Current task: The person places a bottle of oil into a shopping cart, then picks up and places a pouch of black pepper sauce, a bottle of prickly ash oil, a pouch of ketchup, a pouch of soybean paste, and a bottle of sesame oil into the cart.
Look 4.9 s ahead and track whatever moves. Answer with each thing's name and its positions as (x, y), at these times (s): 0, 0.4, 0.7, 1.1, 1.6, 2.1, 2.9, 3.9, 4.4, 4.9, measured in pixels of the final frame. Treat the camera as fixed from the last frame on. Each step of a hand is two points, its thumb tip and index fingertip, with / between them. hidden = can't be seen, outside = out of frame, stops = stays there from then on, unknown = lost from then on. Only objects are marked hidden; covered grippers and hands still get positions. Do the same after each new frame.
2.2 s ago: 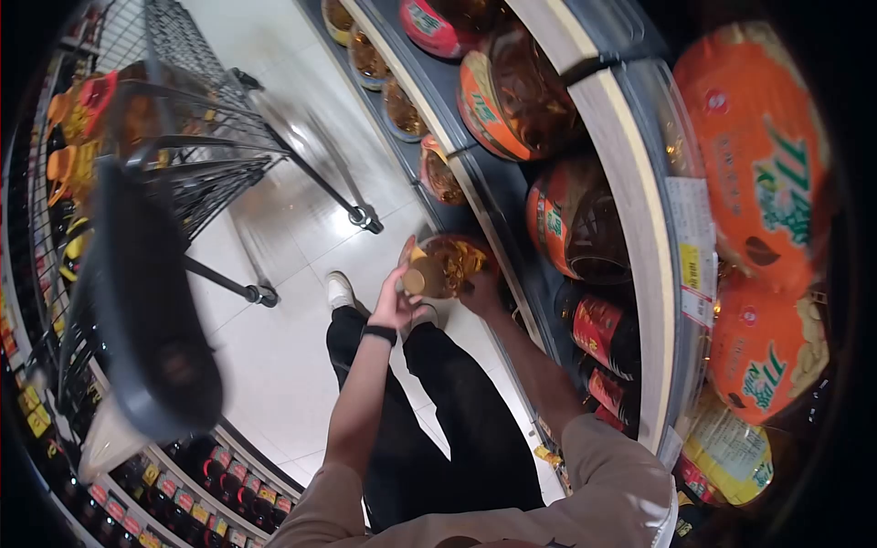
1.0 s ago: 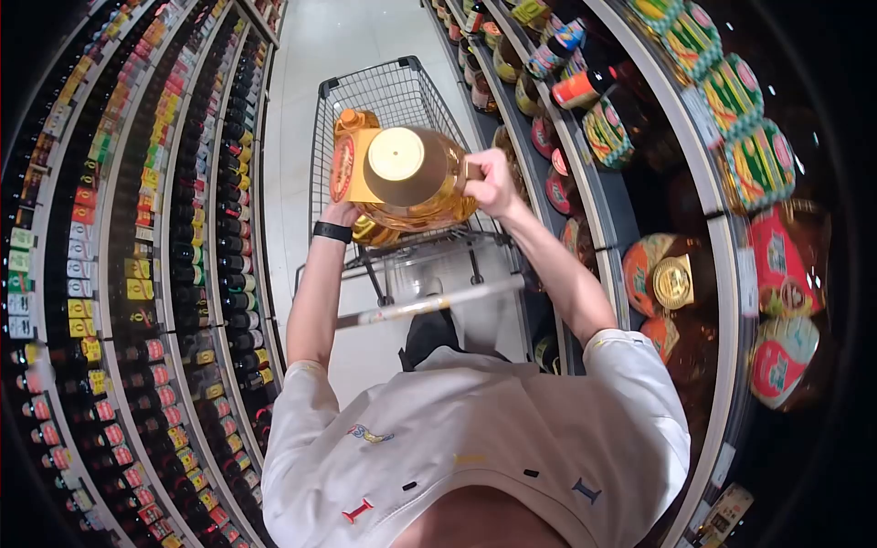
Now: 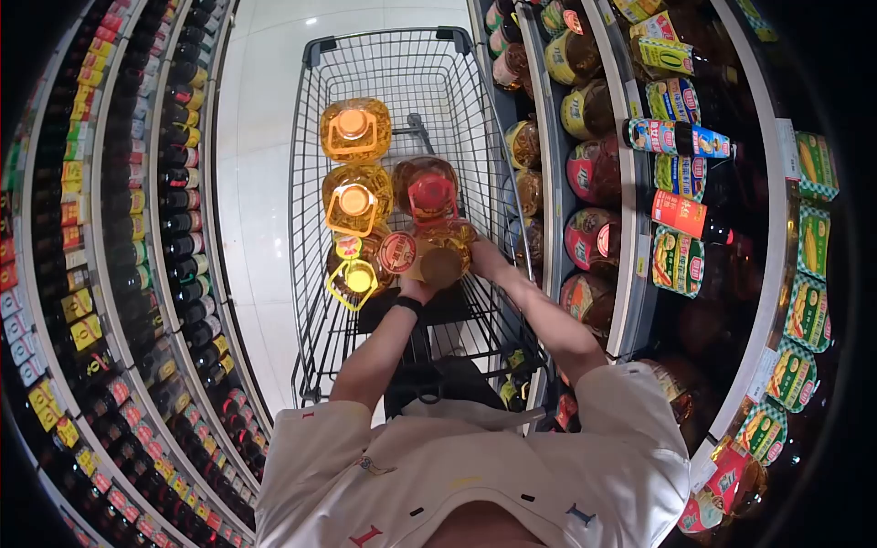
wire shopping cart: (400, 219) (400, 219) (400, 219) (426, 263) (426, 295) (428, 361) (428, 436) (432, 471) (424, 463) (426, 450)
gold-capped oil bottle with neck tag: (438, 255) (442, 253) (436, 243) (451, 428) stops
left hand: (408, 249)/(431, 244) (402, 256)/(424, 247) (411, 260)/(438, 261) (412, 397)/(384, 388) (415, 424)/(393, 409) (415, 472)/(402, 462) (424, 526)/(418, 518) (450, 541)/(449, 540) (471, 547)/(470, 539) (467, 547)/(476, 540)
right hand: (459, 262)/(460, 252) (467, 262)/(475, 242) (463, 318)/(466, 298) (489, 415)/(503, 381) (488, 445)/(501, 418) (484, 484)/(492, 469) (476, 536)/(478, 534) outside (515, 542)/(517, 538) (522, 506)/(544, 506)

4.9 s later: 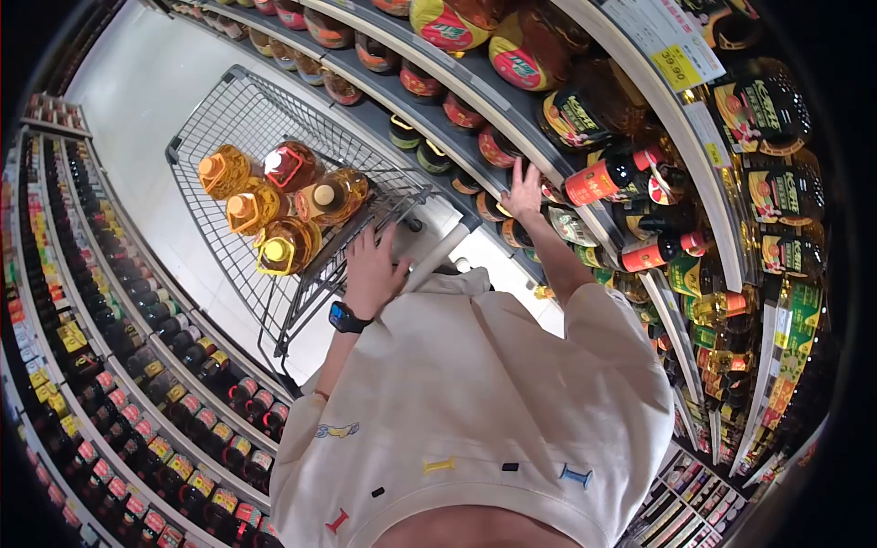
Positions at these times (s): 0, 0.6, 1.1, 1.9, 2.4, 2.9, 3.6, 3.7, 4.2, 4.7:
wire shopping cart: (290, 205) (269, 200) (266, 178) stops
red-label peanut oil jug: (499, 147) (495, 145) (498, 158) (487, 200) (503, 262) (550, 188) (510, 140) (502, 133) (399, 62) (265, 60)
left hand: (408, 260)/(392, 225) (411, 222)/(404, 202) (467, 183)/(470, 191) (448, 180)/(476, 182) (443, 237)/(462, 238) (471, 257)/(419, 166) (451, 242)/(389, 164) (448, 237)/(382, 161) (329, 165)/(270, 122) (181, 108)/(209, 83)
right hand: (505, 191)/(521, 156) (496, 154)/(515, 146) (485, 170)/(495, 171) (497, 202)/(509, 207) (525, 252)/(524, 251) (757, 177)/(737, 183) (703, 42)/(627, 49) (704, 16)/(614, 24) unknown

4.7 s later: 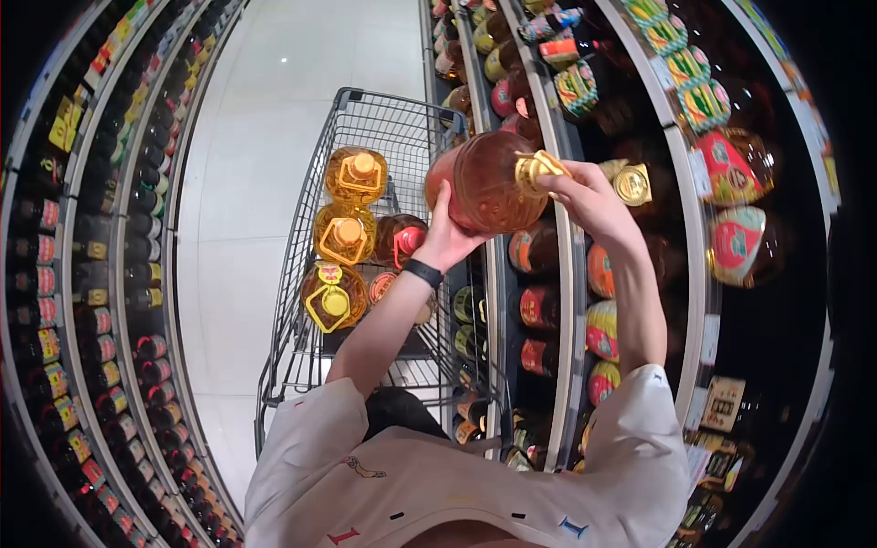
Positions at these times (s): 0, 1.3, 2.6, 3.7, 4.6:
wire shopping cart: (384, 260) (384, 260) (394, 346) (411, 449) (409, 529)
red-label peanut oil jug: (488, 185) (393, 195) stops
left hand: (441, 183)/(473, 187) (420, 193)/(414, 196) (407, 508)/(377, 503) outside outside
right hand: (544, 174)/(536, 181) (460, 250)/(468, 223) (447, 493)/(456, 489) outside/(466, 547) outside

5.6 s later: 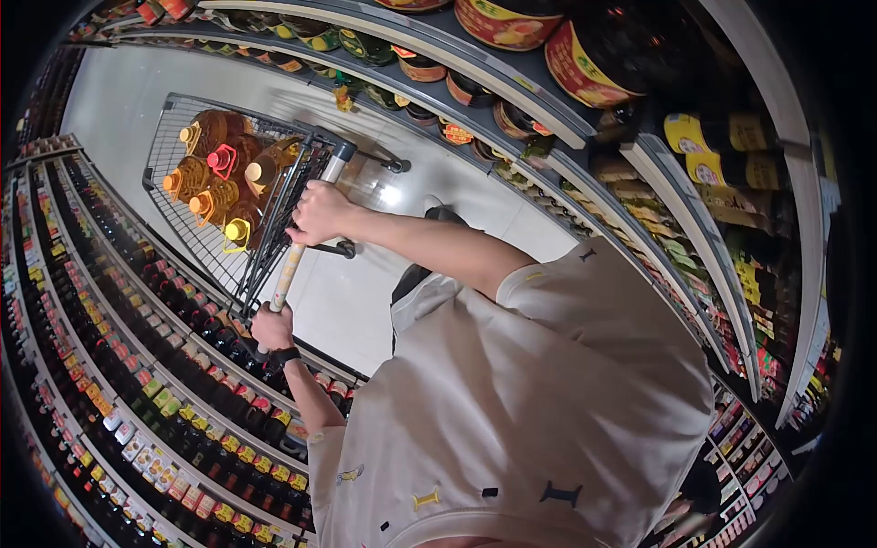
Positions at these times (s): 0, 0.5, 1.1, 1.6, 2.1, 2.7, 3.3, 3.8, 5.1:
wire shopping cart: (233, 189) (289, 214) (359, 255) (441, 289) (482, 307) (527, 330) (561, 345) (587, 360) (600, 367)
left hand: (281, 302)/(272, 308) (388, 332)/(378, 339) (483, 377)/(473, 385) (555, 409)/(548, 405) (592, 391)/(579, 389) (629, 391)/(618, 392) (660, 373)/(661, 364) (671, 378)/(668, 375) (719, 407)/(723, 397)
right hand: (293, 235)/(314, 220) (418, 258)/(432, 248) (537, 325)/(541, 312) (598, 360)/(601, 348) (636, 383)/(641, 379) (654, 390)/(657, 384) (672, 399)/(675, 394) (683, 410)/(685, 403) (739, 398)/(742, 395)

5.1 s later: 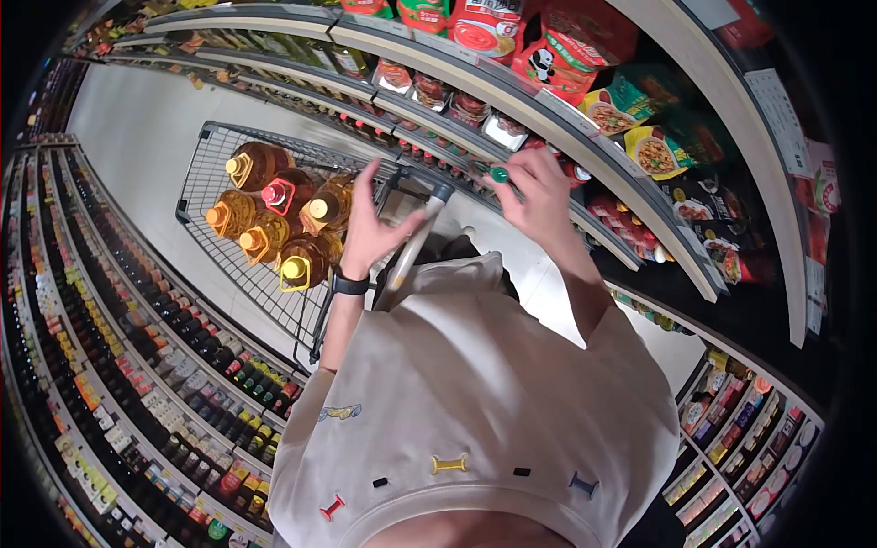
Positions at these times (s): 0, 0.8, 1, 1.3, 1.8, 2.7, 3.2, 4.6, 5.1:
dark sauce pouch with green cap: (513, 175) (211, 185) (184, 176) (183, 179) (187, 175) (211, 204) (214, 204) hidden hidden
left hand: (420, 213)/(376, 161) (226, 189)/(222, 180) (186, 177)/(184, 175) (181, 182)/(180, 184) (180, 175)/(177, 183) (209, 207)/(205, 209) (209, 207)/(205, 211) (574, 234)/(579, 234) (702, 204)/(706, 178)
right hand: (499, 177)/(502, 163) (217, 183)/(219, 174) (182, 179)/(185, 169) (213, 166)/(213, 153) (286, 154)/(284, 133) (299, 153)/(298, 135) (297, 153)/(297, 137) (600, 210)/(607, 203) (700, 210)/(709, 211)

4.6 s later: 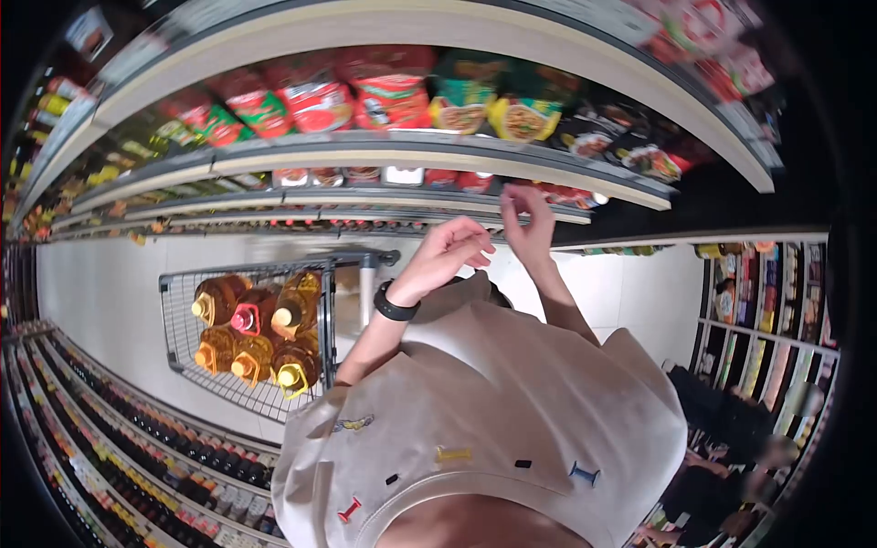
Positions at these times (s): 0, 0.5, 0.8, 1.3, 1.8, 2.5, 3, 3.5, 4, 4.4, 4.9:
wire shopping cart: (254, 336) (254, 336) (254, 336) (254, 336) (254, 336) (254, 336) (254, 336) (206, 335) (178, 322) (155, 313) (141, 304)
black pepper sauce pouch: (592, 133) (604, 130) (632, 164) (393, 237) (176, 332) (181, 333) hidden hidden hidden hidden hidden
left hand: (480, 239)/(486, 236) (587, 136)/(577, 109) (612, 182)/(609, 144) (351, 240)/(376, 224) (173, 343)/(170, 337) (188, 376)/(192, 376) (175, 376)/(178, 374) (152, 363)/(154, 369) (164, 289)/(164, 287) (169, 277)/(168, 276) (147, 271)/(146, 277)
right hand: (500, 201)/(503, 191) (595, 140)/(606, 134) (622, 183)/(642, 180) (402, 225)/(392, 214) (183, 337)/(182, 326) (186, 338)/(189, 332) (181, 355)/(192, 348) (180, 310)/(170, 303) (197, 298)/(204, 292) (166, 281)/(168, 280) (202, 197)/(202, 179)

